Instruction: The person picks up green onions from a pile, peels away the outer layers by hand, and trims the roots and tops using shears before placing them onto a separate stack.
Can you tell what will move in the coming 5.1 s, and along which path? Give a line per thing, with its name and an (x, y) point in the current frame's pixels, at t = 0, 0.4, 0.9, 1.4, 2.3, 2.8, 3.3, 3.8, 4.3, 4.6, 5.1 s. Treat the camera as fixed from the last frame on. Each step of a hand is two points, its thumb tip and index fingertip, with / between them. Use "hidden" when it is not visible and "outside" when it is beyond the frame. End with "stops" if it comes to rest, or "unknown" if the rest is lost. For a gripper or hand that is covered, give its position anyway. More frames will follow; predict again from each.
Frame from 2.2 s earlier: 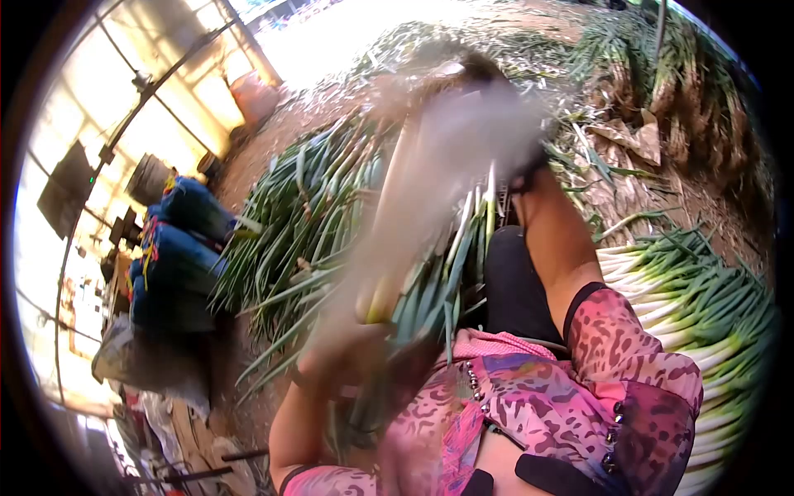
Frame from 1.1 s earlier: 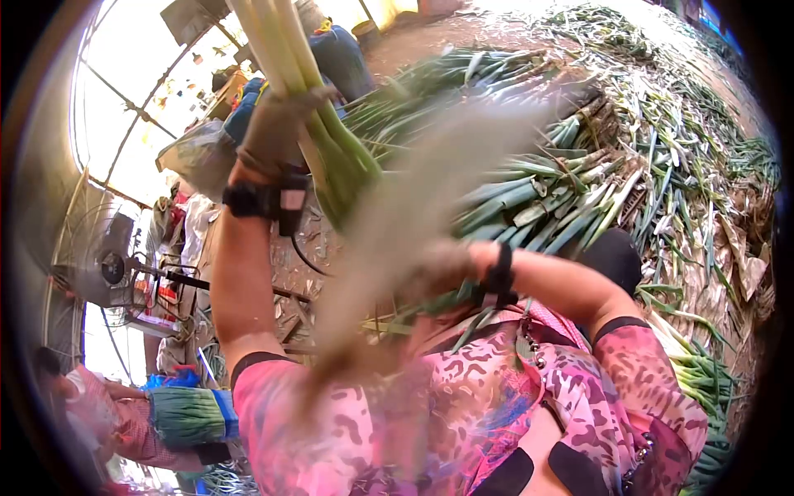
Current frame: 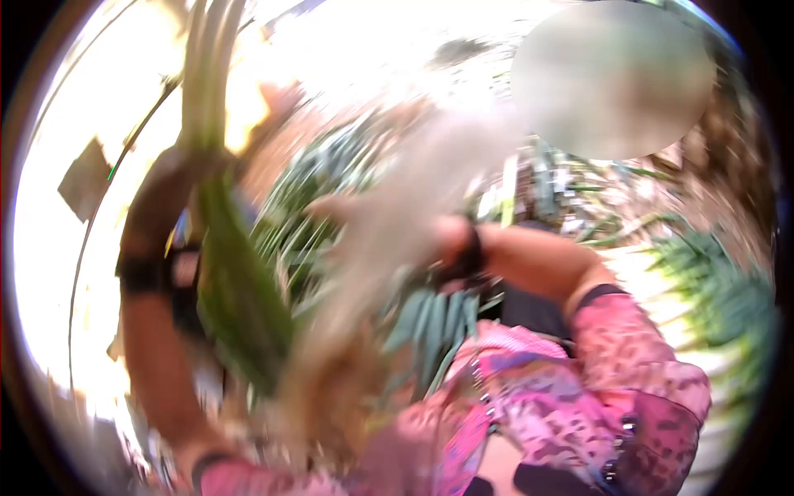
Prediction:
bunch of green onions: (216, 205) (301, 187) (751, 189) (709, 409) hidden hidden hidden hidden hidden hidden hidden
bunch of green onions: (465, 279) (465, 279) (465, 279) (465, 279) (495, 240) (490, 211) (474, 175) (466, 173) (463, 170) (455, 171) (468, 175)
left hand: (215, 154)/(223, 162) (387, 191)/(388, 178) (654, 69)/(714, 53) (499, 215)/(498, 207) (481, 245)/(473, 236) (479, 237)/(484, 225) (467, 180)/(470, 176) (461, 169)/(463, 164) (479, 159)/(474, 150) (476, 178)/(478, 168) (469, 200)/(484, 188)
right hand: (333, 275)/(315, 252) (448, 196)/(435, 129) (727, 232)/(730, 201) (707, 408)/(709, 405) (496, 227)/(501, 223) (492, 206)/(488, 210) (498, 178)/(478, 177) (473, 184)/(478, 180) (454, 216)/(463, 204) (501, 161)/(527, 115) (586, 57)/(571, 57)

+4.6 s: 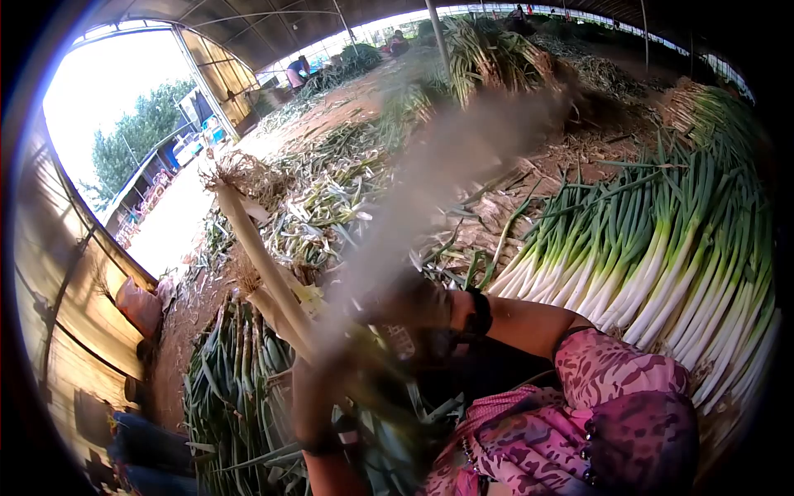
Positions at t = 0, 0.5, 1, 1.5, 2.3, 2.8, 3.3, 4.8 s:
bunch of green onions: (325, 357) (332, 353) (327, 348) (345, 348) (367, 329) (345, 334) (353, 325) (348, 330)
left hand: (345, 358)/(341, 340) (353, 374)/(357, 350) (340, 373)/(358, 347) (360, 343)/(361, 318) (393, 326)/(388, 320) (377, 323)/(365, 314) (382, 317)/(365, 316) (383, 317)/(375, 311)
right hand: (356, 322)/(351, 267) (374, 165)/(361, 174) (352, 337)/(368, 349) (367, 154)/(370, 165) (374, 136)/(375, 142) (495, 244)/(501, 242) (357, 188)/(346, 160) (347, 146)/(342, 132)

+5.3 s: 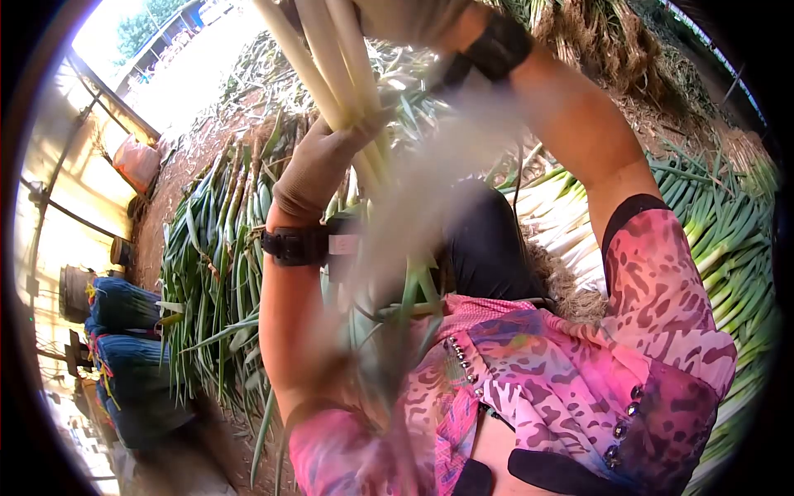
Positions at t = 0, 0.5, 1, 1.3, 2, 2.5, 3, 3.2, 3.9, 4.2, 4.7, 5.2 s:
bunch of green onions: (370, 155) (307, 105) (268, 111) (238, 153) (269, 171) (308, 200) (436, 144) (536, 165) (698, 286) (705, 268) stops
left hand: (378, 110)/(387, 104) (255, 12)/(270, 26) (250, 36)/(241, 60) (204, 96)/(208, 110) (243, 92)/(255, 115) (291, 135)/(305, 124) (438, 161)/(437, 138) (539, 188)/(540, 158) (441, 251)/(441, 255) (455, 295)/(456, 292) (391, 219)/(394, 216) (394, 233)/(384, 230)
right hand: (332, 17)/(327, 5) (348, 104)/(343, 57) (307, 191)/(294, 191) (423, 241)/(426, 238) (290, 148)/(291, 156) (355, 181)/(352, 183) (418, 137)/(404, 116) (538, 164)/(536, 154) (703, 285)/(701, 301) (694, 252)/(715, 246) (442, 305)/(447, 299) (397, 231)/(401, 237)

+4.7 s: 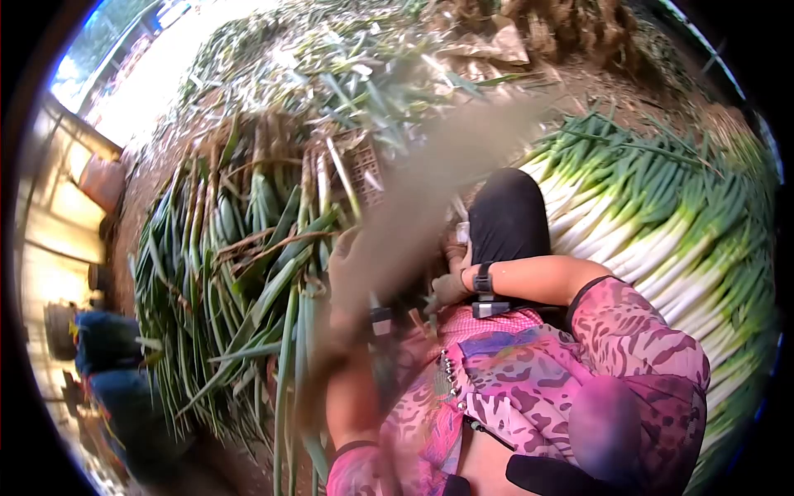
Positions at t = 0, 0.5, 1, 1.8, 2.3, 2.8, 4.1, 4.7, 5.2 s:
single thin green onion: (356, 211) (356, 211) (354, 221) (412, 205) (384, 240) (401, 226) (686, 260) hidden hidden
left hand: (367, 234)/(370, 228) (371, 241)/(360, 236) (379, 234)/(378, 229) (424, 236)/(431, 236) (390, 258)/(403, 261) (409, 236)/(419, 239) (447, 299)/(446, 305) (428, 272)/(431, 265) (435, 288)/(436, 295)
right hand: (431, 313)/(434, 303) (374, 237)/(379, 240) (345, 196)/(344, 205) (390, 14)/(368, 26) (354, 29)/(369, 4) outside (681, 251)/(683, 256) (421, 265)/(417, 282) (403, 223)/(391, 218)

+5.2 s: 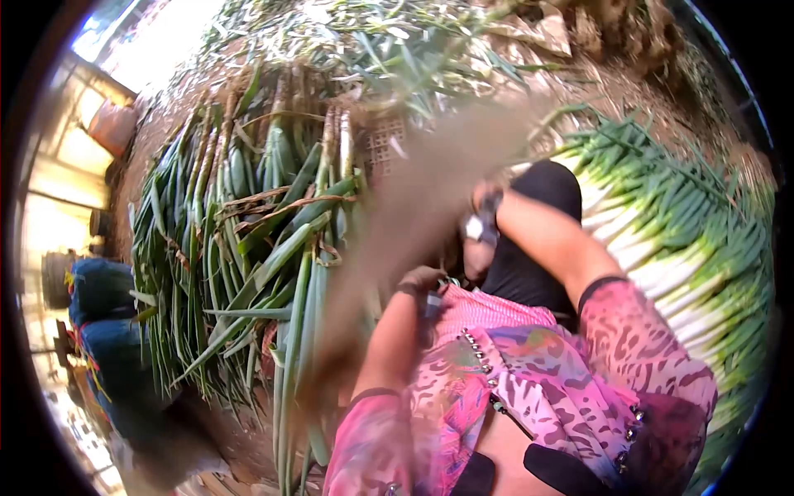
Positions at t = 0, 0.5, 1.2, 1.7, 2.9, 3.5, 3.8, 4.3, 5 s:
metal hand tool with hose: hidden (442, 219) (314, 335) (294, 373) (402, 270) (366, 299) (384, 258) (421, 230) (462, 241)
few unpeeled green onions: (328, 211) (328, 211) (328, 211) (328, 211) (328, 211) (328, 211) (328, 211) (343, 211) (378, 219)
left hand: (447, 268)/(447, 276) (438, 255)/(435, 250) (277, 321)/(288, 290) (227, 363)/(240, 326) (353, 228)/(378, 205) (316, 264)/(310, 229) (347, 237)/(354, 225) (399, 215)/(385, 214) (392, 226)/(391, 227)
right hand: (427, 198)/(414, 190) (434, 203)/(427, 204) (351, 364)/(343, 355) (341, 392)/(341, 388) (433, 293)/(414, 260) (387, 279)/(380, 306) (401, 256)/(391, 236) (418, 249)/(429, 254) (483, 269)/(476, 250)

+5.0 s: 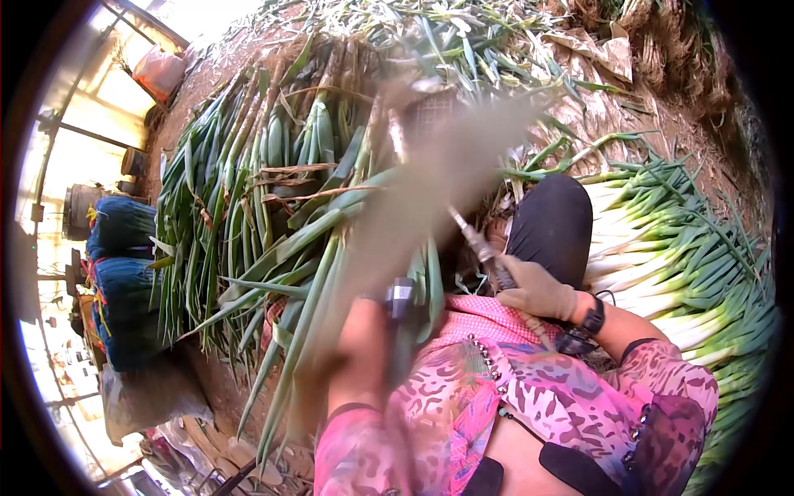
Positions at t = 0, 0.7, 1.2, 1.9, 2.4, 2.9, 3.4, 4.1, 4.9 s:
metal hand tool with hose: (486, 258) (462, 265) (448, 221) (448, 206) (461, 232) (469, 250) (463, 257) (461, 257) (459, 230)
few unpeeled green onions: (409, 211) (417, 220) (416, 215) (431, 231) (426, 235) (422, 238) (423, 235) (420, 235) (420, 225)
handful of unpeeled green onions: (357, 198) (357, 198) (357, 198) (357, 198) (360, 199) (388, 225) (390, 216) stops
left hand: (420, 225)/(419, 224) (417, 229)/(425, 236) (406, 236)/(411, 229) (434, 254)/(430, 260) (366, 210)/(359, 207) (419, 230)/(411, 228) (410, 218)/(412, 223) (410, 219)/(408, 226) (418, 230)/(416, 227)
right hand: (500, 292)/(498, 270) (472, 292)/(471, 265) (438, 226)/(445, 222) (436, 206)/(449, 203) (453, 241)/(464, 243) (465, 266)/(471, 261) (461, 274)/(469, 260) (460, 275)/(466, 261) (451, 238)/(461, 234)

